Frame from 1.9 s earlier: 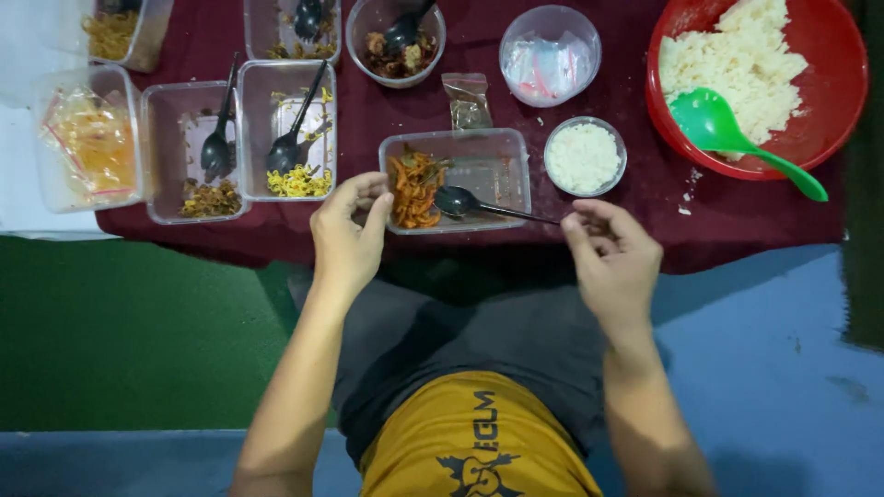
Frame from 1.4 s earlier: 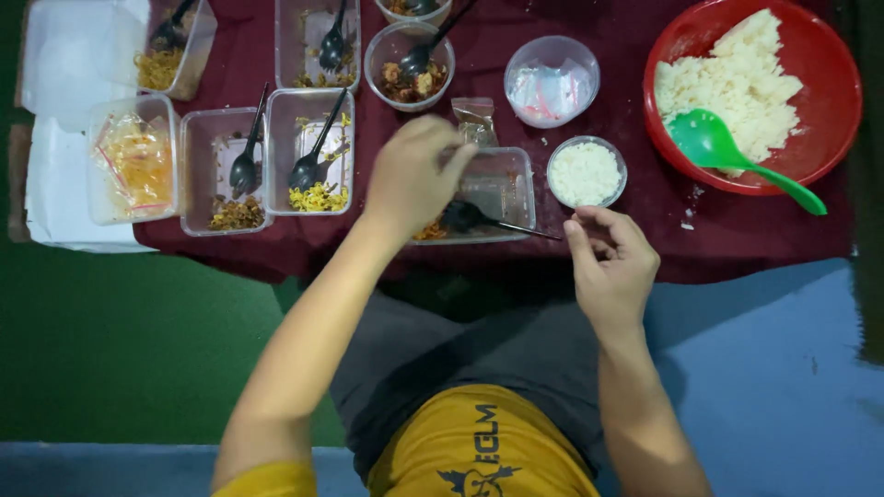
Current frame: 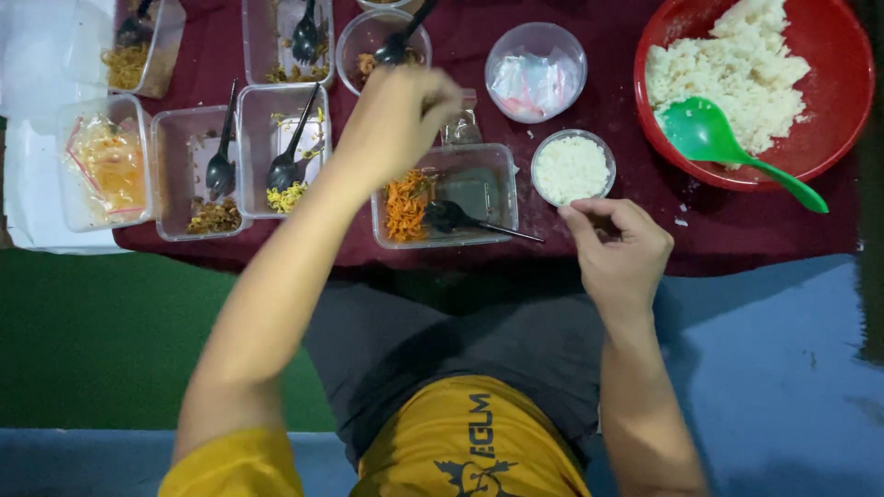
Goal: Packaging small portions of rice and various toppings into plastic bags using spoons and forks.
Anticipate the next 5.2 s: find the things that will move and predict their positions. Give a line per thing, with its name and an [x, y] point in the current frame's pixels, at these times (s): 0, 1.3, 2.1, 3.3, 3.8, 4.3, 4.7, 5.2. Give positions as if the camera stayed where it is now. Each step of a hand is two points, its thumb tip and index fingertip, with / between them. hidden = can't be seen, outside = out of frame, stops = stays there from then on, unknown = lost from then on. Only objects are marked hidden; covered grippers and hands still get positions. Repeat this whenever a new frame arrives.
small clear zip bag: hidden hidden hidden hidden outside [478, 146] [484, 157] [457, 170]
spare clear zip bags: hidden hidden hidden hidden hidden [500, 118] [511, 137] [474, 188]
left hand: [456, 104]/[464, 111] [362, 198]/[368, 181] [365, 196]/[373, 183] [376, 193]/[372, 203] [377, 194]/[373, 203] [432, 187]/[400, 141] [459, 168]/[451, 160] [436, 163]/[447, 164]
right hand: [569, 206]/[575, 206] [554, 98]/[525, 74] [539, 48]/[542, 48] unknown

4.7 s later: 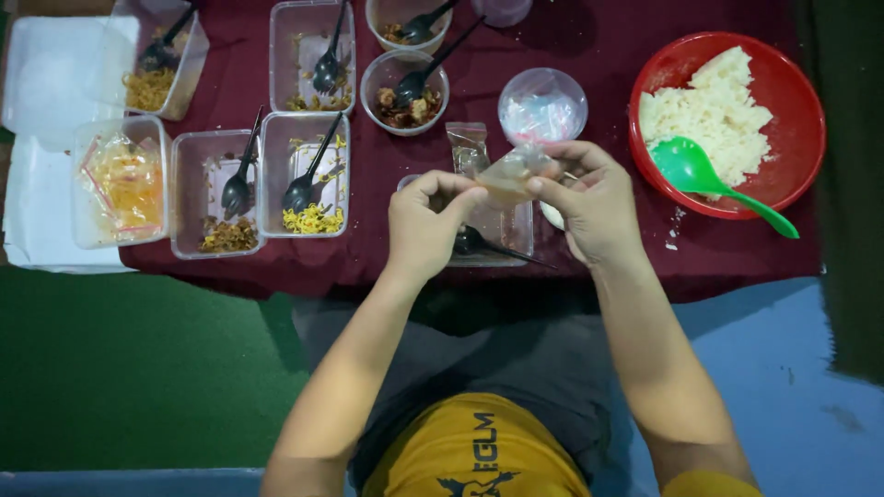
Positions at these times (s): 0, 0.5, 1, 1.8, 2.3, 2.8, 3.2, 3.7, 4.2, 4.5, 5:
small clear zip bag: [506, 182] [481, 193] [479, 185] [440, 269] [463, 306] [470, 307] [469, 285] [459, 308] [476, 324] [485, 336] [470, 309]
spare clear zip bags: [528, 166] [495, 210] [496, 165] [543, 117] stops
left hand: [484, 192]/[477, 184] [460, 186]/[470, 188] [448, 182]/[449, 200] [434, 258]/[416, 271] [459, 311]/[457, 308] [443, 312]/[442, 305] [468, 322]/[460, 320] [485, 346]/[477, 344] [469, 328]/[480, 337] [470, 343]/[478, 344] [461, 317]/[467, 313]
right hand: [525, 183]/[548, 150] [479, 211]/[487, 201] [478, 195]/[488, 186] [484, 234]/[484, 175] [468, 317]/[480, 311] [500, 313]/[519, 289] [493, 318]/[513, 313] [480, 326]/[483, 325] [494, 321]/[489, 320] [497, 328]/[488, 320] [491, 327]/[498, 306]

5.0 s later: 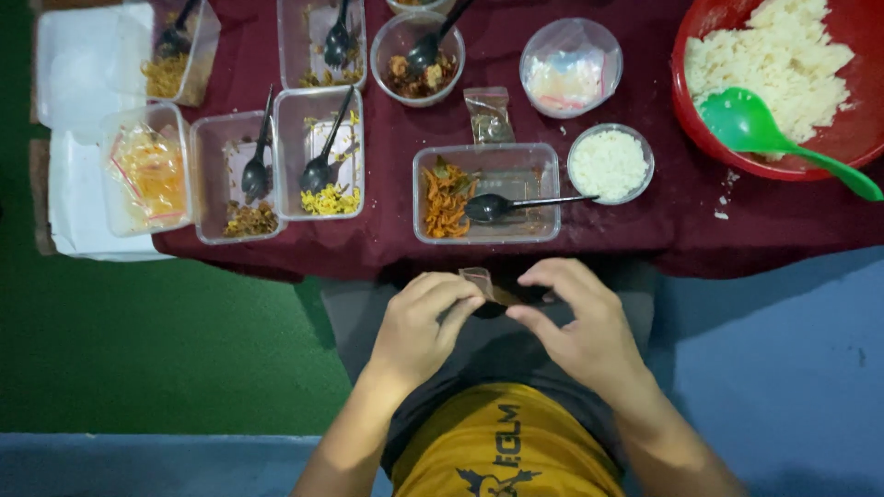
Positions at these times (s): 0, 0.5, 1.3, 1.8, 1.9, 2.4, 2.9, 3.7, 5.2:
black plastic spork: [518, 203] [518, 203] [533, 199] [489, 206] [495, 203] [546, 192] [580, 179] [575, 182] [530, 206]
small clear zip bag: [489, 287] [482, 297] [425, 177] [430, 177] [431, 175] [430, 190] [469, 199] [478, 207] [478, 210]
left hand: [479, 296]/[486, 291] [482, 306]/[486, 303] [406, 196]/[405, 185] [415, 198]/[416, 187] [412, 198]/[414, 187] [432, 198]/[423, 196] [457, 211]/[463, 206] [469, 209]/[464, 208] [462, 199]/[466, 207]
right hand: [512, 306]/[519, 283] [533, 260]/[552, 247] [561, 185]/[553, 181] [513, 192]/[499, 188] [521, 192]/[506, 188] [596, 183]/[580, 179] [647, 171]/[628, 169] [638, 179]/[618, 174] [559, 214]/[554, 204]

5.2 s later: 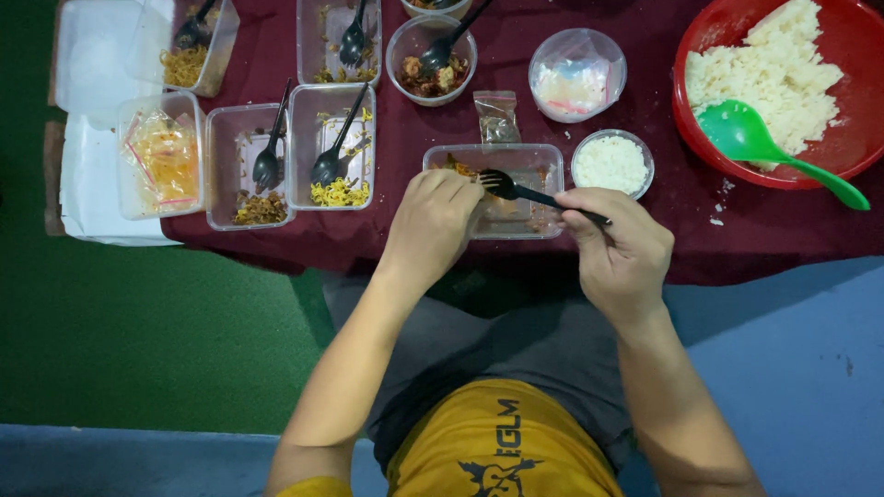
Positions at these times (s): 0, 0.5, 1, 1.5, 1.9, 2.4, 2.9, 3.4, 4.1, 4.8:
black plastic spork: [539, 197] [525, 203] [517, 201] [562, 181] [523, 192] [503, 208] [556, 195] [539, 186] [560, 186] [495, 208]
small clear zip bag: [486, 204] [488, 211] [490, 212] [448, 177] [434, 174] [439, 180] [448, 181] [473, 190] [463, 184] [446, 177]
left hand: [472, 193]/[475, 202] [486, 201]/[483, 203] [489, 207]/[493, 201] [440, 183]/[444, 181] [425, 185]/[430, 181] [431, 191]/[432, 185] [448, 182]/[442, 181] [471, 196]/[468, 189] [455, 191]/[457, 187] [444, 179]/[438, 180]
right hand: [566, 205]/[562, 196] [537, 206]/[533, 205] [526, 203]/[521, 200] [599, 176]/[581, 178] [554, 181]/[540, 183] [535, 196]/[522, 194] [611, 185]/[594, 185] [565, 181]/[557, 181] [592, 174]/[578, 180] [522, 197]/[509, 196]

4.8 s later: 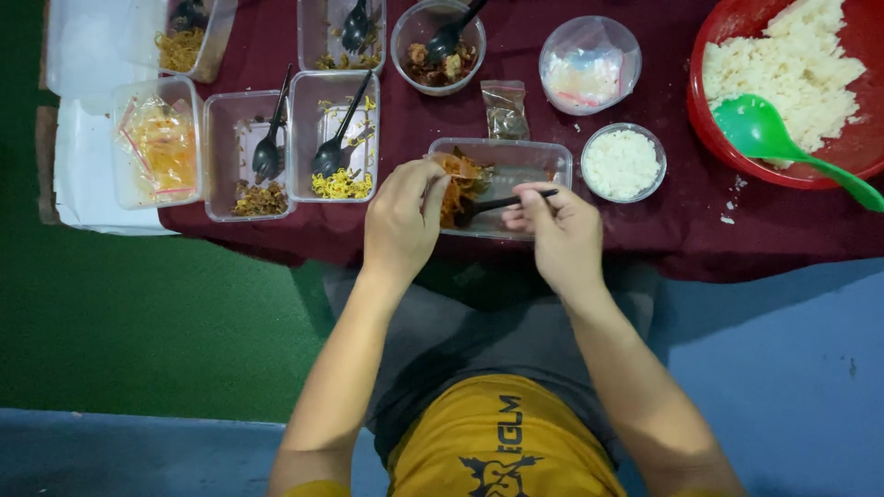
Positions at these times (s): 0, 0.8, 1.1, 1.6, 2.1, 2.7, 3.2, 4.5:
black plastic spork: [501, 203] [568, 191] [589, 180] [538, 192] [565, 181] [586, 171] [512, 197] [502, 203]
small clear zip bag: [453, 170] [457, 177] [473, 185] [488, 191] [483, 183] [469, 174] [445, 163] [450, 170]
left hand: [450, 173]/[445, 173] [454, 180]/[453, 183] [467, 190]/[468, 192] [472, 198]/[472, 200] [463, 191]/[466, 190] [453, 179]/[455, 174] [431, 172]/[431, 172] [445, 179]/[442, 175]
right hand: [531, 191]/[516, 190] [628, 184]/[611, 181] [656, 173]/[636, 172] [556, 196]/[548, 188] [586, 179]/[579, 178] [625, 161]/[607, 166] [546, 184]/[536, 184] [526, 200]/[514, 195]

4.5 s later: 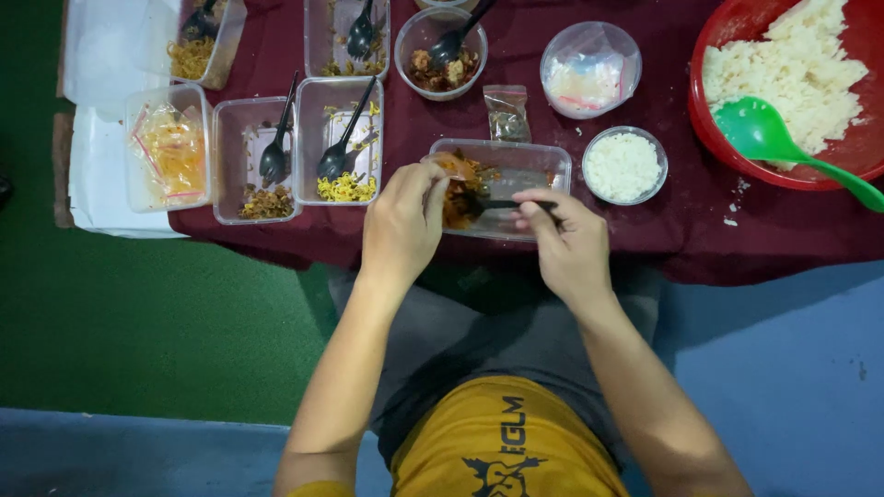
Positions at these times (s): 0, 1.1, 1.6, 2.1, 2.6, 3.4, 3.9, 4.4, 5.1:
black plastic spork: [503, 204] [538, 200] [596, 176] [566, 191] [540, 204] [532, 205] [586, 176] [551, 194] [552, 187]
small clear zip bag: [452, 171] [447, 171] [480, 179] [485, 187] [483, 195] [491, 206] [477, 187] [467, 183] [525, 231]
left hand: [446, 181]/[444, 177] [438, 171]/[436, 169] [466, 192]/[466, 188] [474, 192]/[474, 194] [484, 195]/[478, 199] [490, 202]/[493, 200] [465, 186]/[469, 186] [450, 174]/[447, 174] [512, 230]/[510, 229]
right hand: [527, 200]/[515, 196] [585, 190]/[573, 185] [660, 170]/[645, 170] [600, 189]/[590, 191] [559, 207]/[554, 204] [545, 206]/[533, 198] [623, 179]/[612, 175] [591, 196]/[592, 187] [511, 239]/[521, 201]

